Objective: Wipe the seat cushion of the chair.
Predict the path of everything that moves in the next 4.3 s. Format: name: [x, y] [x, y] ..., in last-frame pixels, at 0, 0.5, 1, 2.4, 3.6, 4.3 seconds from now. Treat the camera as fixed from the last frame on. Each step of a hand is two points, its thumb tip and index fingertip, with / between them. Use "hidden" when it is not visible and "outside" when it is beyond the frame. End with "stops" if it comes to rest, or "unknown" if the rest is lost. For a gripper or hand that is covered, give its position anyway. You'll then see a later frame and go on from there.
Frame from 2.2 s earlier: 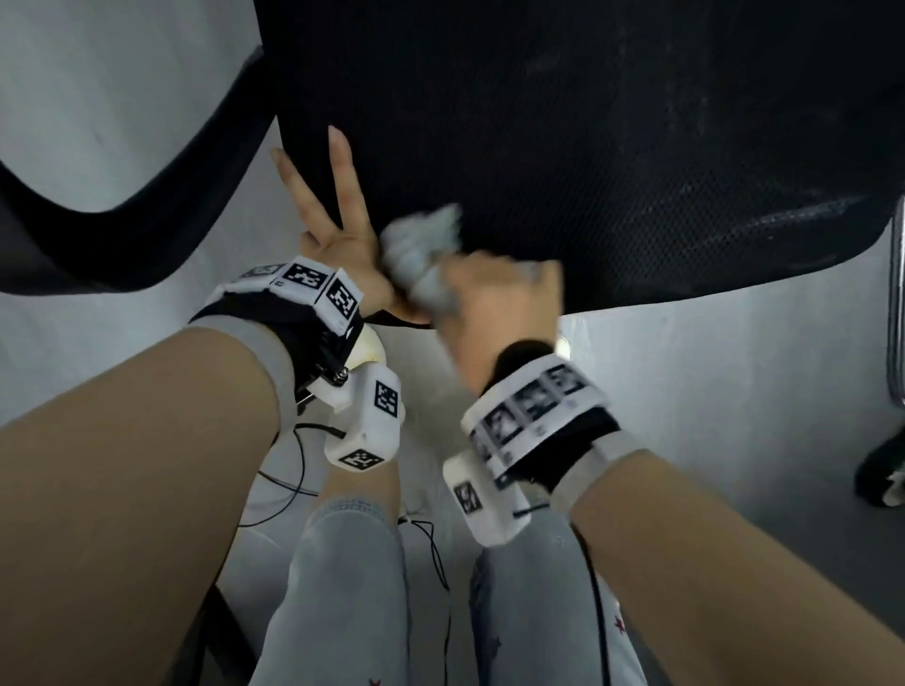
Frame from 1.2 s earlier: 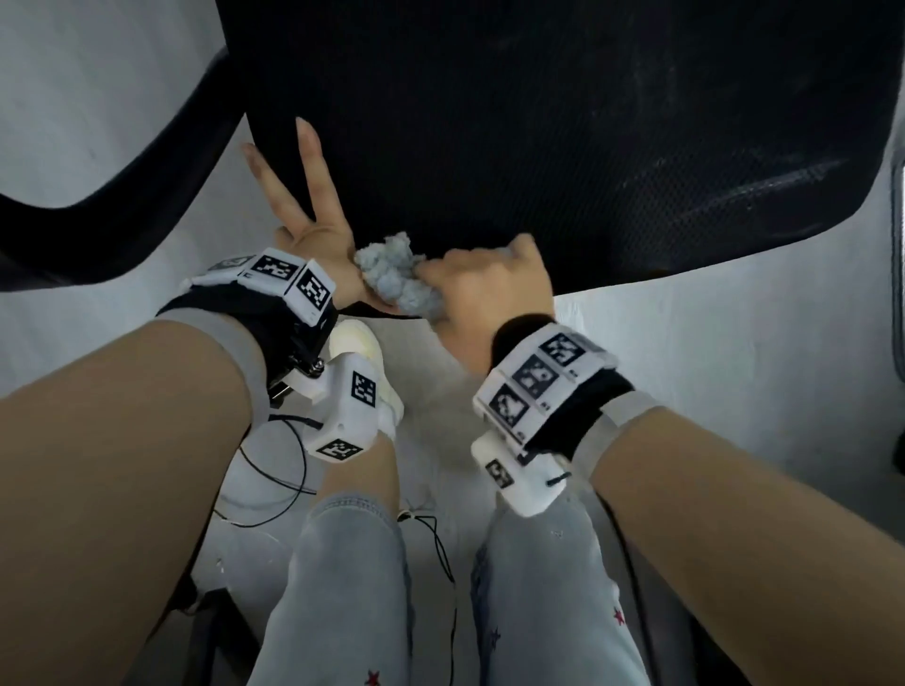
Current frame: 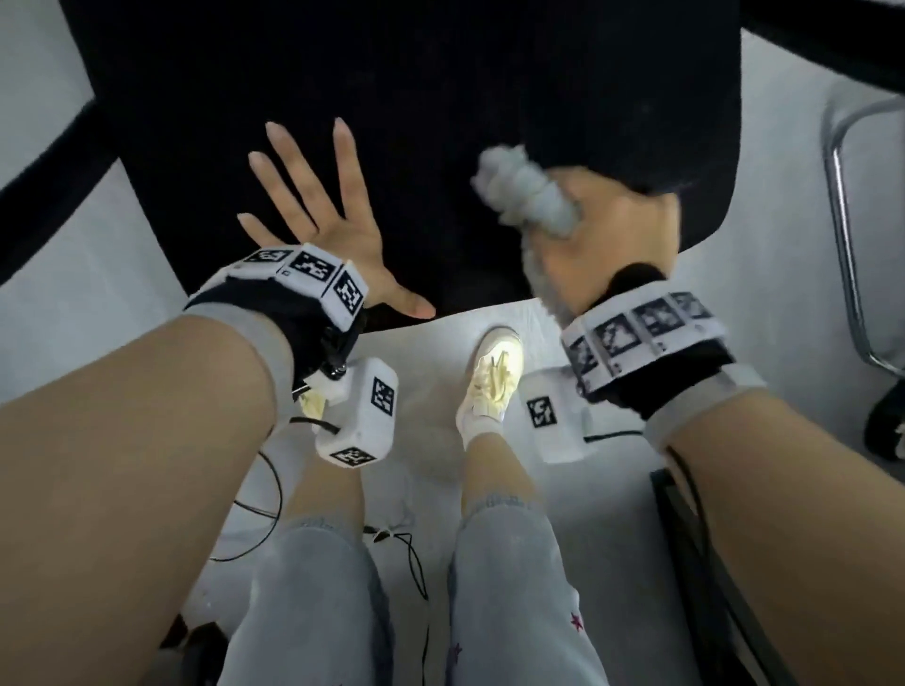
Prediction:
light blue fluffy cloth: [529, 201] [604, 128] [624, 118] [519, 178] [645, 189] [482, 254]
left hand: [441, 298]/[340, 126] [471, 289]/[347, 122] [462, 296]/[339, 128] [458, 274]/[342, 132] [475, 278]/[328, 125] [479, 272]/[327, 139]
right hand: [545, 213]/[533, 183] [611, 144]/[609, 126] [628, 136]/[636, 113] [553, 193]/[551, 180] [633, 228]/[641, 199] [497, 295]/[498, 249]

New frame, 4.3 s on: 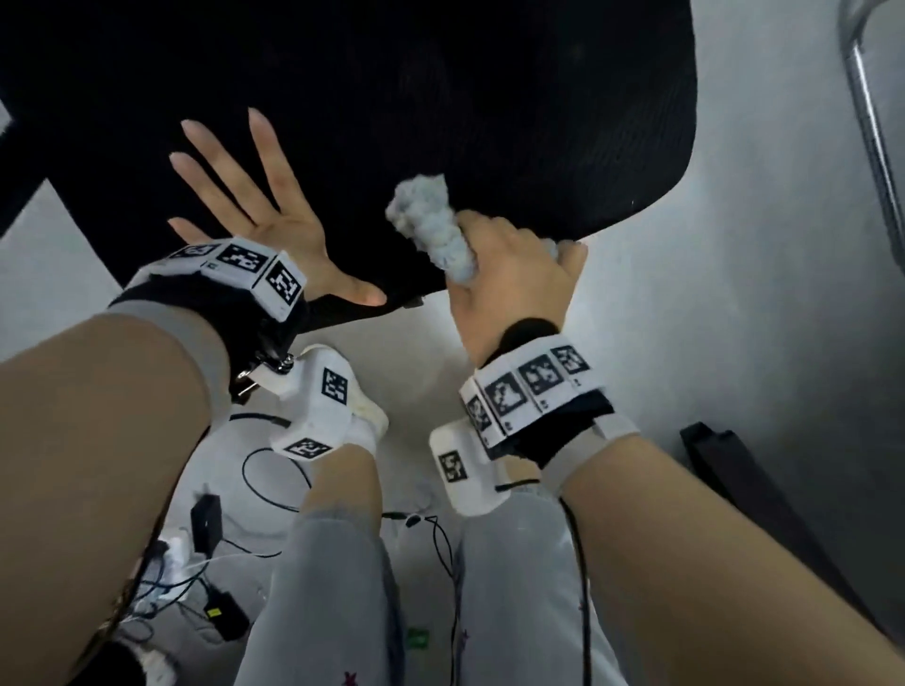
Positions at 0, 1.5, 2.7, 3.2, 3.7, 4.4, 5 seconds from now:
light blue fluffy cloth: [434, 228] [365, 187] [393, 193] [408, 327] [399, 336] [336, 241] [229, 180]
left hand: [427, 248]/[252, 132] [389, 201]/[285, 168] [389, 285]/[251, 111] [403, 392]/[242, 262] [356, 314]/[160, 218] [348, 299]/[162, 202] [304, 250]/[158, 187]
right hand: [456, 269]/[451, 220] [411, 223]/[402, 208] [419, 238]/[420, 187] [429, 363]/[426, 323] [418, 365]/[407, 315] [357, 235]/[357, 224] [258, 170]/[256, 171]

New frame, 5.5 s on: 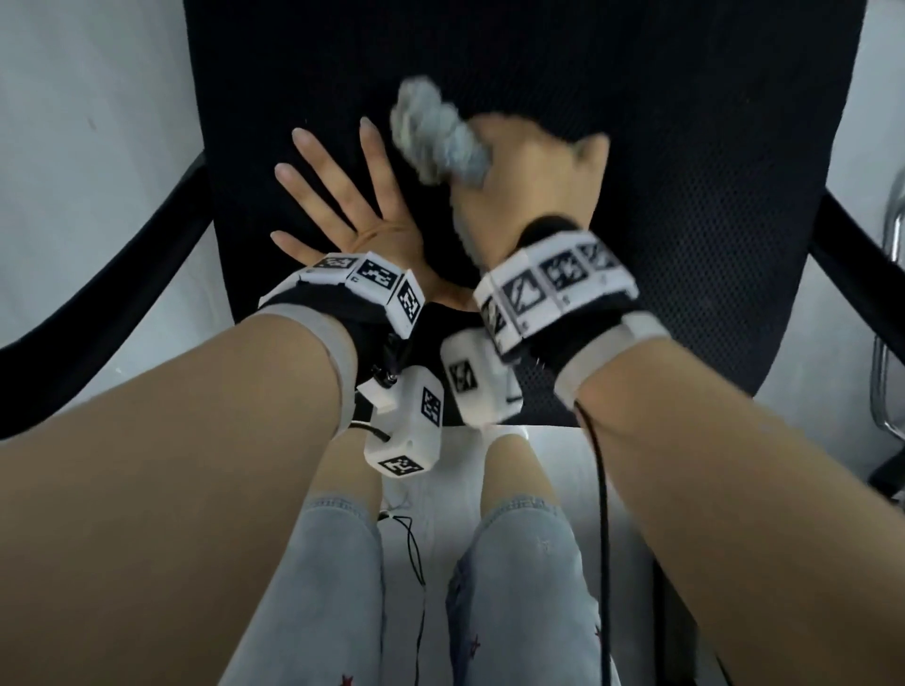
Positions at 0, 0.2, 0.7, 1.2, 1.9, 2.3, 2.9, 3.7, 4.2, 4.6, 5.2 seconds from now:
light blue fluffy cloth: [440, 137] [581, 83] [561, 198] [532, 269] [601, 335] [685, 335] [634, 340] [675, 354] [683, 360] [637, 359] [720, 222]
left hand: [500, 231]/[368, 128] [509, 263]/[369, 120] [538, 287]/[474, 133] [541, 238]/[459, 126] [529, 328]/[476, 118] [595, 356]/[573, 145] [586, 346]/[563, 142] [579, 339]/[599, 133] [728, 408]/[635, 264] [645, 413]/[602, 230] [511, 326]/[501, 169]
right hand: [471, 144]/[463, 126] [598, 85]/[591, 83] [592, 209]/[586, 198] [560, 296]/[551, 274] [597, 346]/[603, 312] [657, 354]/[713, 307] [637, 349]/[637, 334] [676, 330]/[686, 314] [694, 344]/[617, 344] [781, 351]/[596, 325] [627, 302]/[724, 203]

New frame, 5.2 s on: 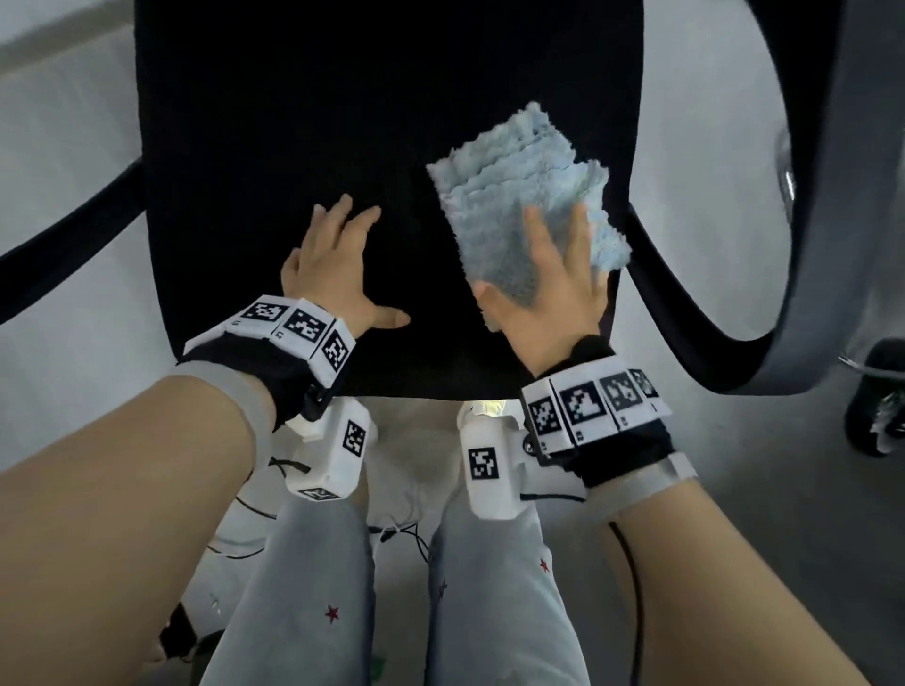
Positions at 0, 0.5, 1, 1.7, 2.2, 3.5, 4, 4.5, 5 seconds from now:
light blue fluffy cloth: [523, 209] [425, 239] [418, 207] [554, 145] [557, 130] [473, 98] [399, 93] [380, 226] [288, 313]
left hand: [408, 319]/[374, 203] [417, 361]/[374, 206] [418, 367]/[363, 220] [426, 365]/[369, 209] [433, 301]/[355, 155] [449, 257]/[322, 126] [450, 254]/[323, 135] [292, 341]/[182, 233] [269, 363]/[160, 258]
right hand: [474, 280]/[527, 196] [391, 301]/[401, 230] [417, 272]/[412, 201] [534, 203]/[562, 131] [537, 185]/[568, 112] [508, 153]/[474, 66] [437, 137]/[383, 76] [422, 285]/[381, 219] [339, 363]/[277, 316]

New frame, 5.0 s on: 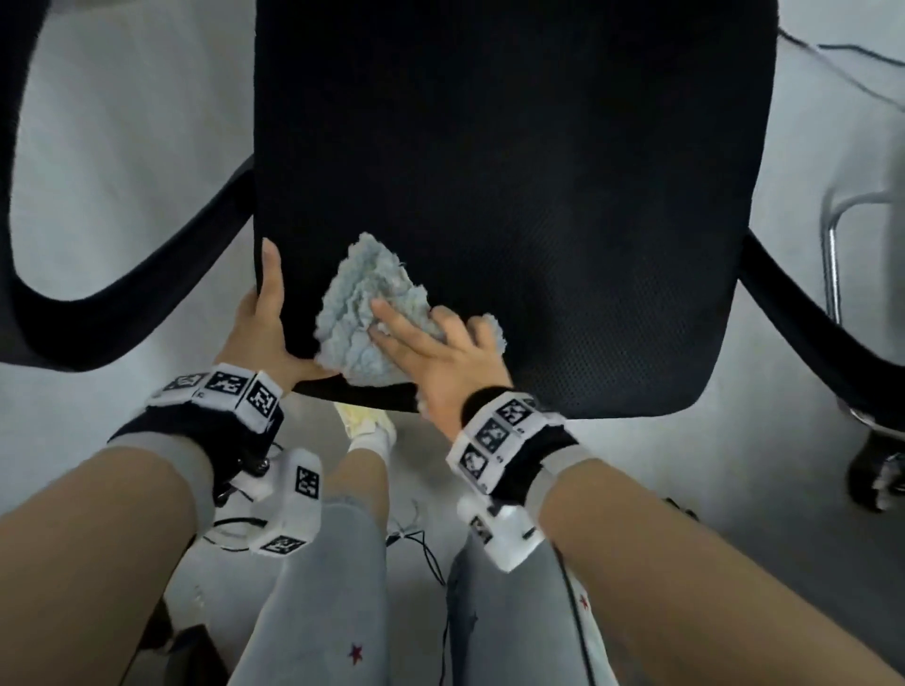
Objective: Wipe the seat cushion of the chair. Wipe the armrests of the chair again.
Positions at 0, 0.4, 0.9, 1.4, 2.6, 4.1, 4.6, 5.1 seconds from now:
light blue fluffy cloth: [382, 314] [583, 248] [609, 225] [588, 53] [598, 39] [685, 122] [445, 346] [203, 305]
left hand: [349, 363]/[253, 238] [357, 374]/[266, 260] [505, 324]/[451, 146] [516, 296]/[448, 119] [526, 285]/[457, 111] [407, 343]/[361, 216] [354, 366]/[307, 292] [95, 393]/[42, 336]
right hand: [426, 372]/[372, 316] [549, 326]/[564, 238] [562, 283]/[592, 218] [558, 115]/[577, 43] [581, 88]/[592, 10] [640, 170]/[689, 108] [441, 394]/[429, 329] [188, 370]/[191, 240]

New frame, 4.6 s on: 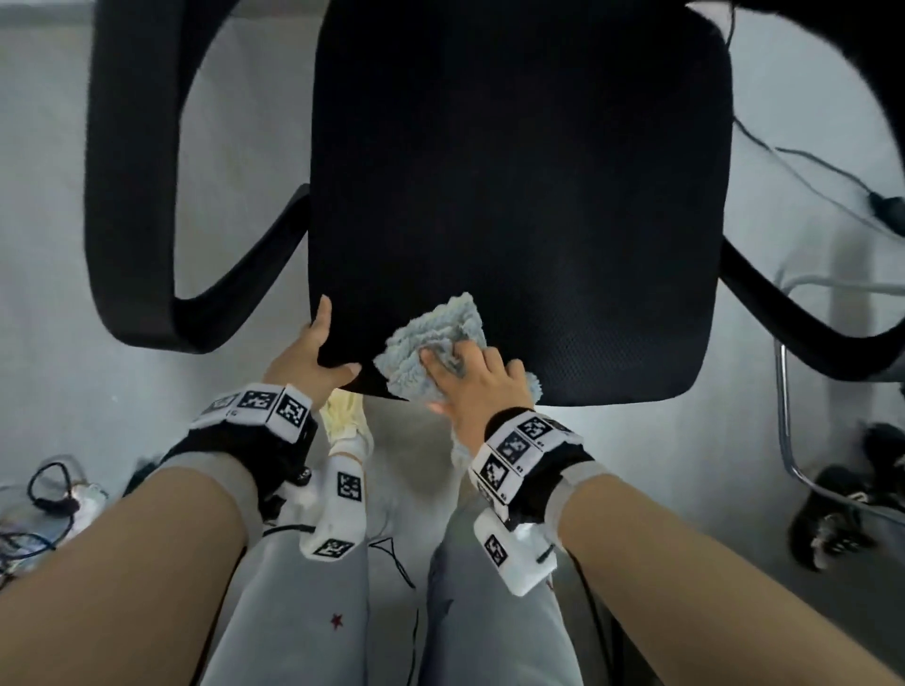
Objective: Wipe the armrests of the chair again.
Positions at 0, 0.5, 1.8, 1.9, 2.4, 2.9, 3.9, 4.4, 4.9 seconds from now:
light blue fluffy cloth: [438, 354] [272, 282] outside outside [87, 209] [167, 281] outside outside outside
left hand: [356, 362]/[323, 293] [149, 347]/[103, 296] [187, 323]/[190, 280] [188, 332]/[183, 299] [160, 415]/[206, 313] [165, 365]/[187, 312] outside/[900, 252] [866, 338]/[862, 320] [854, 373]/[885, 341]
right hand: [430, 395]/[426, 338] [253, 329]/[270, 233] outside outside [152, 330]/[48, 228] [243, 337]/[173, 345] outside outside outside

